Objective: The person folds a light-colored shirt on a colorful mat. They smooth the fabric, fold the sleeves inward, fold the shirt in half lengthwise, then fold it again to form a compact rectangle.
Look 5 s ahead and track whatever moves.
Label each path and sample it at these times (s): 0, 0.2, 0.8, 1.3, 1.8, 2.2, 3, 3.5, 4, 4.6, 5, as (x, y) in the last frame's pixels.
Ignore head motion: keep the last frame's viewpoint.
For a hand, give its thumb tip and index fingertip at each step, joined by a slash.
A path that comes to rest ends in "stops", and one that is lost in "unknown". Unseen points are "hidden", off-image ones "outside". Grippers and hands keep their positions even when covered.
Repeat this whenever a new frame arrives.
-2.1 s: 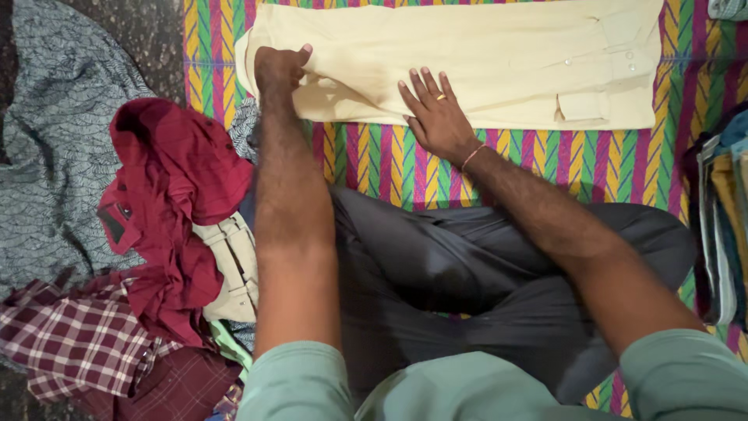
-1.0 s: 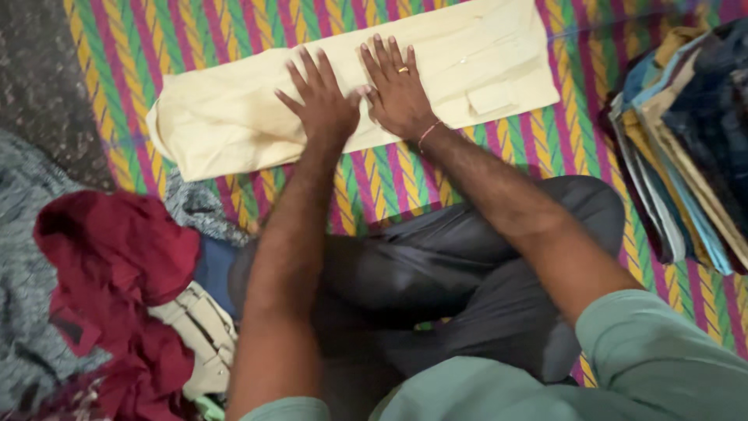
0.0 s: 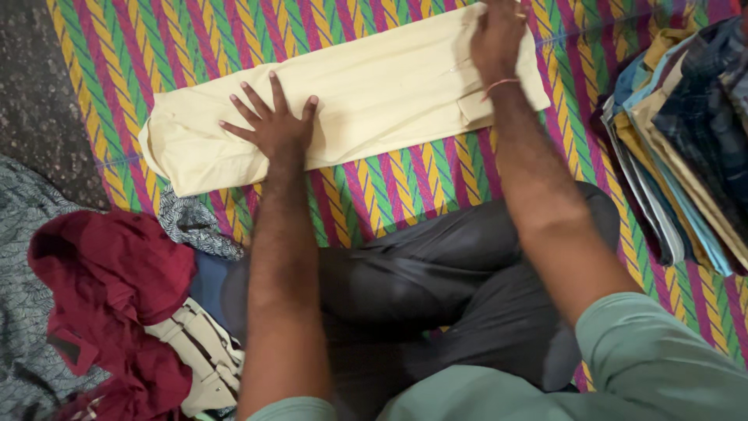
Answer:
pale yellow collared shirt: (348, 101) (341, 101) (345, 101) (348, 101) (348, 100) (348, 100) (348, 100) (348, 100) (368, 97) (388, 95) (446, 72)
left hand: (316, 100)/(271, 74) (316, 100)/(271, 73) (312, 99)/(268, 73) (309, 95)/(262, 71) (383, 104)/(348, 60) (348, 103)/(314, 65) (275, 89)/(213, 79) (170, 118)/(109, 129) (185, 150)/(167, 168) (260, 60)/(229, 54) (498, 128)/(484, 65)

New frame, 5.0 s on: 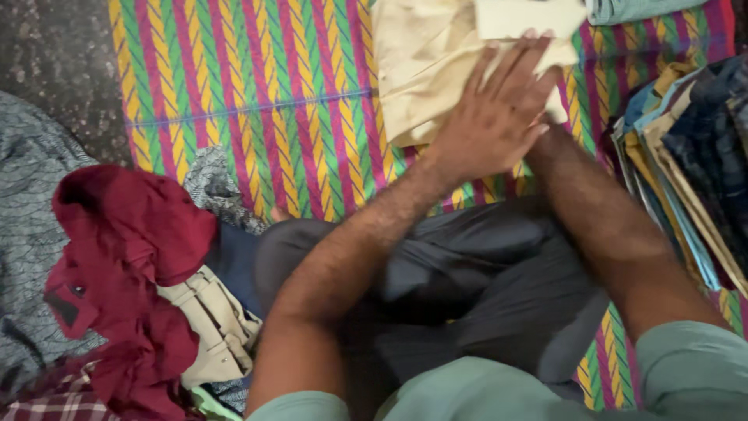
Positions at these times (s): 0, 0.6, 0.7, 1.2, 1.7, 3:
pale yellow collared shirt: (467, 64) (473, 63) (473, 67) (454, 74) (452, 80) (416, 112)
left hand: (534, 117)/(534, 47) (420, 122)/(430, 71) (414, 119)/(426, 74) (411, 121)/(423, 87) (407, 125)/(412, 107) (391, 128)/(391, 109)
right hand: (539, 36)/(481, 17) (591, 25)/(546, 6) (594, 29)/(552, 12) (556, 65)/(539, 64) (544, 107)/(552, 101) (467, 99)/(457, 96)

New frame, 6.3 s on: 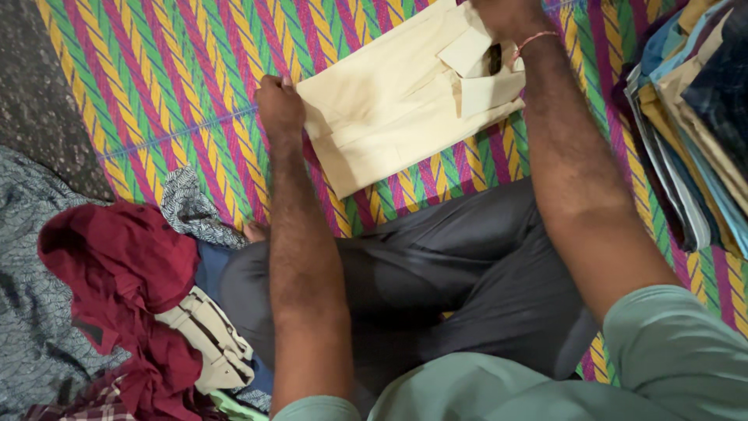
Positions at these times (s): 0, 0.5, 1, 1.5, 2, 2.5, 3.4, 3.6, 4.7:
left hand: (288, 78)/(282, 84) (287, 80)/(278, 87) (372, 72)/(375, 67) (435, 100)/(432, 75) (440, 96)/(442, 75) (430, 95)/(416, 87) (402, 96)/(376, 79) (391, 95)/(365, 64) (353, 101)/(304, 80)

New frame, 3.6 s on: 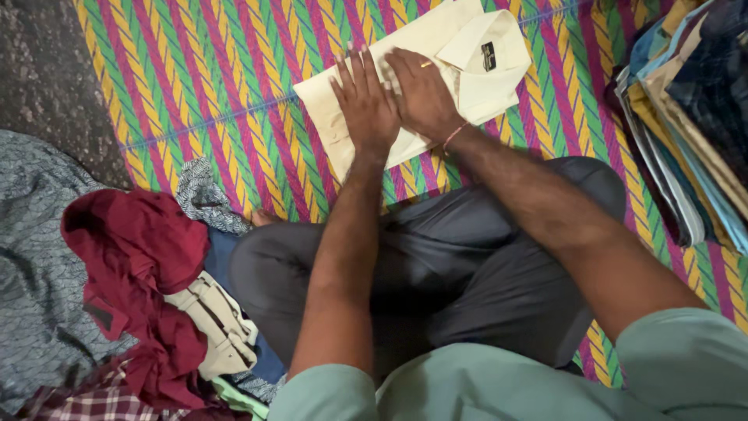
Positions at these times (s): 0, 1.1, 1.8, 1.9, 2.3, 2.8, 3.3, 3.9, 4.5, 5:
pale yellow collared shirt: (407, 89) (407, 89) (407, 89) (407, 89) (402, 100) (370, 70) (375, 76) (375, 55) stops
left hand: (389, 88)/(364, 57) (352, 94)/(305, 73) (332, 92)/(298, 77) (322, 93)/(301, 81) (312, 96)/(293, 87) (298, 120)/(286, 121) (342, 143)/(330, 154) (338, 83)/(327, 98) (340, 100)/(326, 106) (350, 132)/(349, 149)
right hand: (393, 91)/(392, 61) (379, 101)/(384, 57) (404, 163)/(373, 115) (406, 158)/(374, 118) (404, 144)/(374, 120) (441, 64)/(430, 54) (410, 85)/(435, 63) (426, 54)/(432, 38) (425, 68)/(437, 71) (438, 104)/(448, 104)

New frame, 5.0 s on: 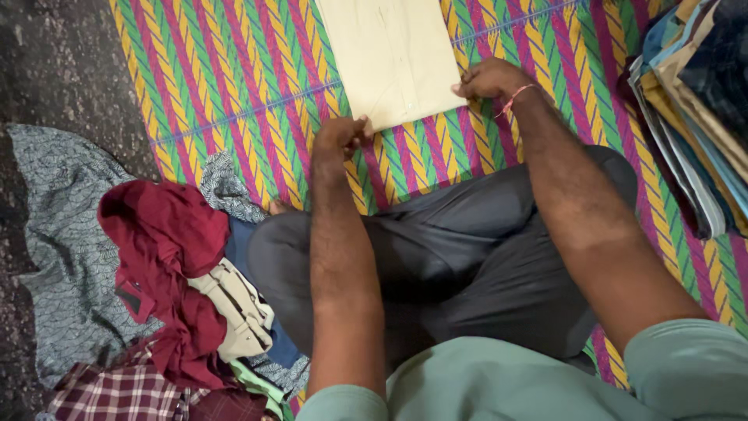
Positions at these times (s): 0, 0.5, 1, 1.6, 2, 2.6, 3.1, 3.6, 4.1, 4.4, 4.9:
left hand: (362, 120)/(362, 137) (370, 127)/(375, 137) (373, 130)/(374, 144) (415, 85)/(381, 55) (408, 88)/(366, 64) (443, 123)/(408, 86) (442, 121)/(398, 79) (443, 126)/(398, 77) (443, 147)/(410, 98) (405, 90)/(393, 74) (390, 13)/(373, 11)
right hand: (454, 90)/(464, 90) (459, 80)/(462, 81) (467, 85)/(471, 81) (416, 77)/(419, 36) (407, 83)/(407, 43) (381, 60)/(381, 19) (355, 20)/outside (387, 17)/outside (430, 96)/(448, 53) (415, 142)/(424, 93) (399, 170)/(412, 102)

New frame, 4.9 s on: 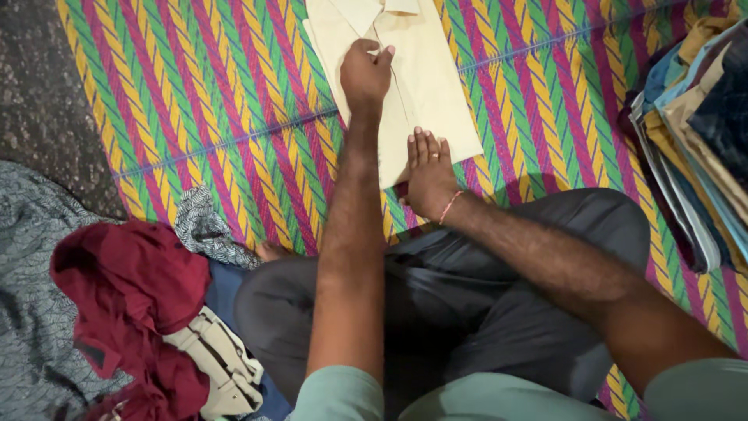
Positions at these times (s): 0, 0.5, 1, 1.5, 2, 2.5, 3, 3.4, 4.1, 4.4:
left hand: (392, 49)/(375, 47) (389, 37)/(377, 45) (393, 42)/(376, 30) (410, 64)/(397, 33) (401, 63)/(394, 32) (416, 91)/(395, 51) (400, 92)/(370, 62) (406, 130)/(364, 107) (361, 145)/(348, 138) (322, 140)/(314, 144)
right hand: (403, 203)/(415, 136) (402, 208)/(417, 143) (405, 205)/(417, 146) (403, 203)/(417, 147) (417, 123)/(415, 109) (410, 102)/(408, 67) (412, 90)/(412, 52) (418, 122)/(428, 81) (395, 157)/(419, 114) (377, 175)/(401, 124)

